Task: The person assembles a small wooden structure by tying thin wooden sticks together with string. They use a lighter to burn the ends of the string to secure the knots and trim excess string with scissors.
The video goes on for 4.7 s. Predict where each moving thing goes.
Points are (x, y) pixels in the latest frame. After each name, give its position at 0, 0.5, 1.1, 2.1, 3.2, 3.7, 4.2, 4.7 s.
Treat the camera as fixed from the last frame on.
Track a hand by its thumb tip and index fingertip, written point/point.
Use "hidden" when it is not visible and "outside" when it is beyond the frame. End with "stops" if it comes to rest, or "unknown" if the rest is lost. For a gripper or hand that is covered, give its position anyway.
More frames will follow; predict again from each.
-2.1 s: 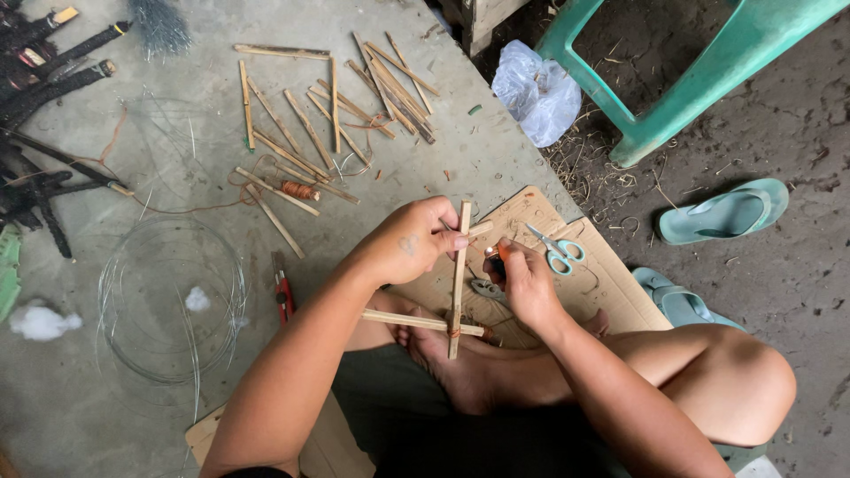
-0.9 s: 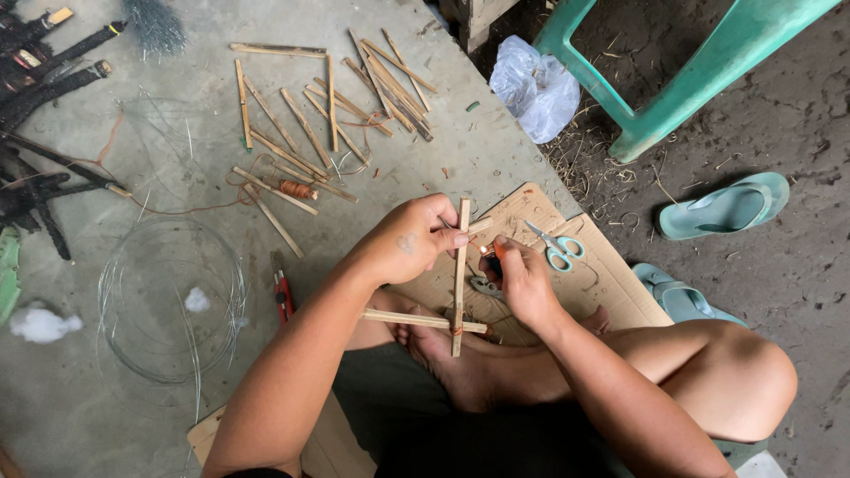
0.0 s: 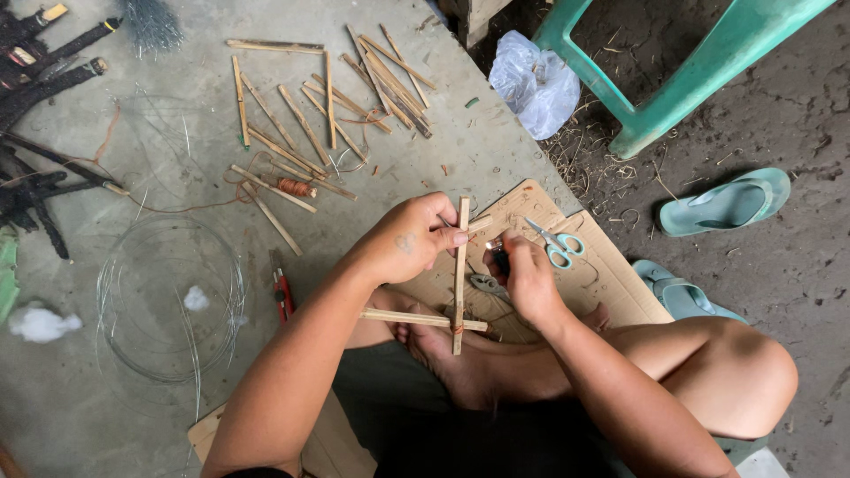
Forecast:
triangular wooden stick frame: (446, 281) (427, 223) (473, 200) (502, 215) (481, 215) (479, 212) (462, 198) (476, 207)
blue lighter: (497, 256) (515, 252) hidden (505, 251) stops
left hand: (467, 235)/(459, 235) (371, 173)/(375, 174) (404, 179)/(412, 178) (477, 256)/(483, 229) (495, 274)/(464, 233) (491, 269)/(466, 232) (484, 260)/(473, 254) (495, 272)/(487, 261)
right hand: (515, 230)/(490, 257) (517, 261)/(520, 248) (509, 262)/(467, 251) (539, 235)/(522, 225) (500, 241)/(500, 244) (499, 230)/(505, 240) (503, 245)/(478, 263) (503, 246)/(494, 270)

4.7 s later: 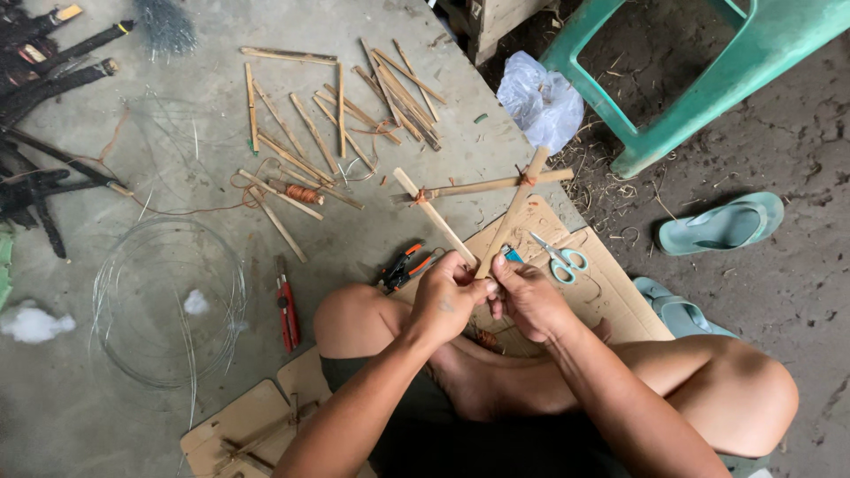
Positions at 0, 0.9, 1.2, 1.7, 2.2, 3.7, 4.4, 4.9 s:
triangular wooden stick frame: (475, 218) (467, 219) (479, 222) (473, 224) (469, 222) (527, 299) (509, 301) (508, 301)
left hand: (492, 282)/(483, 272) (496, 278)/(483, 269) (487, 285)/(478, 254) (489, 292)/(478, 251) (489, 285)/(475, 262) (534, 278)/(536, 274) (507, 276)/(506, 276) (500, 269)/(505, 269)
right hand: (500, 258)/(490, 281) (493, 269)/(485, 281) (508, 259)/(493, 288) (501, 265)/(494, 281) (495, 264)/(493, 284) (530, 268)/(548, 249) (500, 257)/(497, 251) (505, 247)/(492, 248)

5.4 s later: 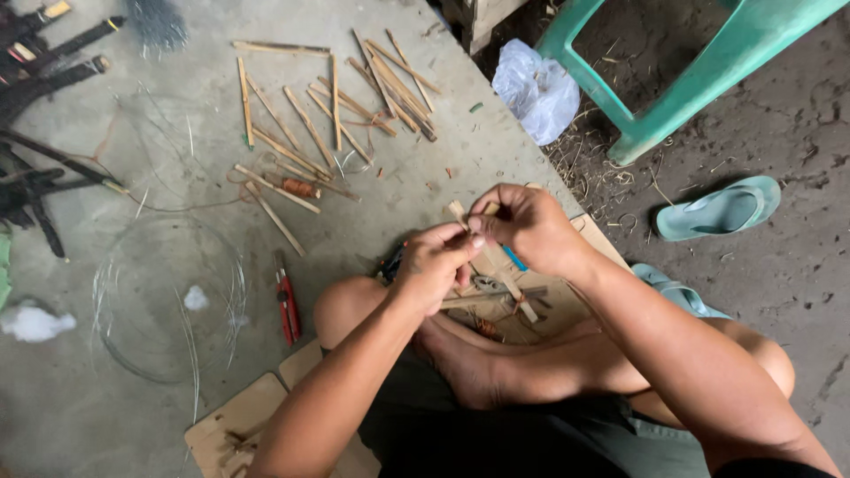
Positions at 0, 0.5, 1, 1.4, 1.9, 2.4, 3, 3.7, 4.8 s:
triangular wooden stick frame: (502, 276) (493, 273) (471, 284) (464, 275) (432, 241) (431, 233) (355, 218) (403, 226) (422, 236)
left hand: (482, 240)/(485, 239) (472, 243)/(478, 236) (469, 243)/(477, 245) (473, 234)/(464, 228) (463, 213)/(477, 214) (465, 209)/(475, 223) (409, 204)/(414, 217) (463, 228)/(458, 234) (480, 248)/(486, 250)
right hand: (475, 225)/(474, 221) (471, 223)/(472, 221) (469, 234)/(458, 221) (471, 225)/(464, 225) (481, 208)/(479, 211) (474, 204)/(471, 209) (553, 289)/(559, 290) (587, 273)/(596, 286) (504, 269)/(491, 257)

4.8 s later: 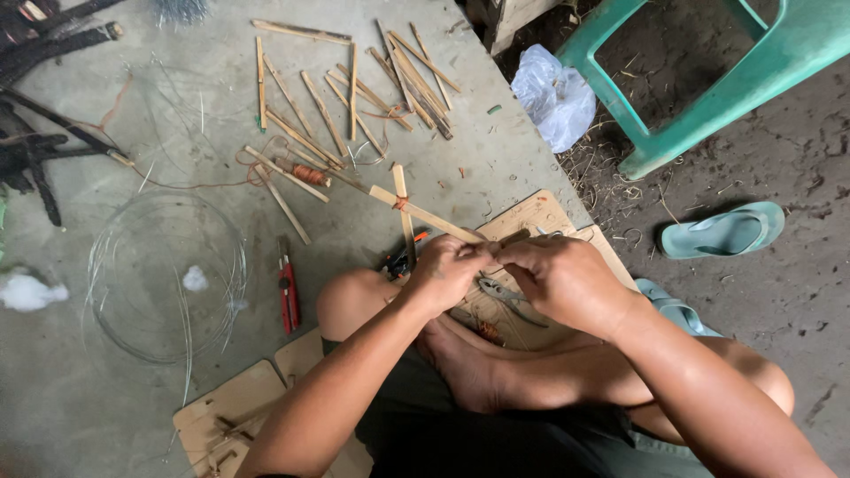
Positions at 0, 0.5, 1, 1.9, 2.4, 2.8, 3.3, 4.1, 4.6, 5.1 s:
triangular wooden stick frame: (432, 232) (432, 235) (431, 237) (438, 257) (450, 260) (416, 218) (435, 240) (408, 231) (416, 244) (405, 248)
piece of orange string: (493, 258) (492, 267) (492, 274) (490, 283) (514, 277) (482, 264) (504, 262) (479, 249) (476, 229) (476, 244)
left hand: (489, 250)/(494, 253) (489, 259)/(490, 269) (488, 262)/(491, 274) (487, 289)/(478, 286) (501, 304)/(497, 303) (480, 241)/(478, 245) (484, 273)/(482, 264) (467, 223)/(472, 227) (475, 241)/(478, 243) (466, 245)/(468, 246)
right hand: (513, 273)/(501, 260) (512, 266)/(502, 256) (506, 271)/(500, 268) (491, 288)/(496, 284) (515, 255)/(505, 250) (484, 289)/(480, 292) (523, 239)/(523, 239) (492, 272)/(496, 257) (475, 258)/(479, 259) (507, 251)/(509, 248)

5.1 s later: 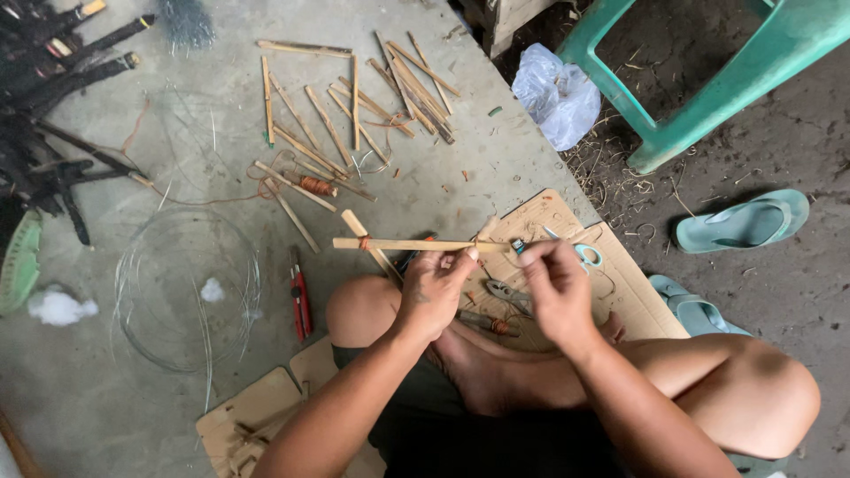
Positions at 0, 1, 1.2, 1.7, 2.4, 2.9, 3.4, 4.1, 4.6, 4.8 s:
triangular wooden stick frame: (413, 256) (427, 270) (427, 268) (426, 253) (438, 251) (429, 239) (457, 282) (434, 255) (441, 269) (414, 242)
piece of orange string: (483, 250) (488, 262) (488, 262) (495, 249) (506, 259) (499, 275) (525, 295) (492, 279) (509, 293) (480, 266)
left hand: (474, 251)/(476, 251) (489, 272)/(491, 272) (490, 273)/(491, 274) (487, 258)/(488, 257) (503, 270)/(506, 269) (484, 258)/(479, 250) (518, 325)/(513, 315) (486, 281)/(482, 271) (502, 298)/(498, 285) (478, 260)/(473, 257)
right hand: (515, 255)/(517, 252) (510, 262)/(505, 272) (510, 262)/(505, 274) (530, 252)/(520, 242) (498, 262)/(492, 261) (539, 311)/(526, 302) (522, 262)/(518, 266) (523, 308)/(513, 297) (510, 273)/(507, 273) (490, 289)/(482, 296)

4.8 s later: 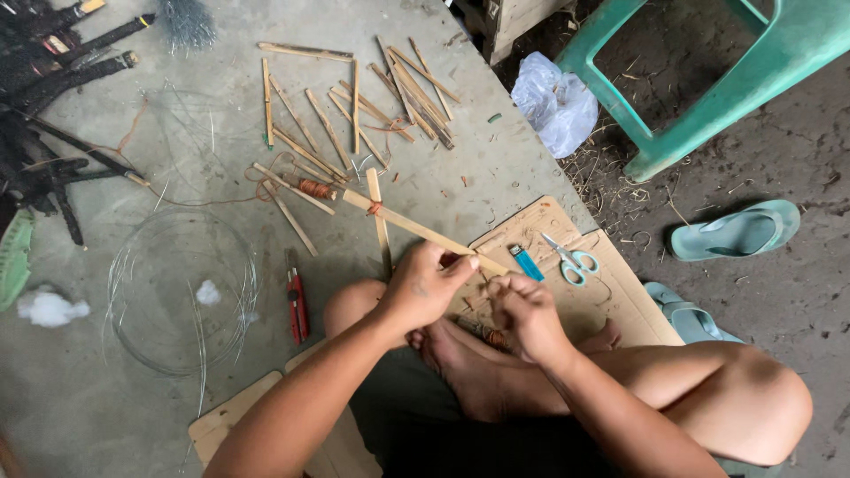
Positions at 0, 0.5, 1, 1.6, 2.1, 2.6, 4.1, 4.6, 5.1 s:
triangular wooden stick frame: (414, 242) (455, 267) (426, 238) (453, 263) (433, 257) (437, 255) (477, 285) (478, 265) (503, 230)
piece of orange string: (479, 266) (516, 286) (489, 267) (513, 288) (491, 293) (491, 279) (483, 321) (485, 294) (505, 273)
left hand: (478, 260)/(473, 257) (505, 303)/(498, 289) (482, 258)/(475, 253) (503, 305)/(494, 295) (487, 283)/(487, 280) (481, 281)/(470, 279) (480, 341)/(461, 325) (477, 322)/(462, 305) (487, 289)/(482, 258)
right hand: (489, 289)/(482, 296) (524, 263)/(519, 262) (497, 296)/(488, 300) (511, 269)/(507, 270) (500, 290)/(500, 297) (504, 314)/(496, 308) (501, 316)/(480, 306) (488, 283)/(500, 283) (518, 250)/(532, 251)

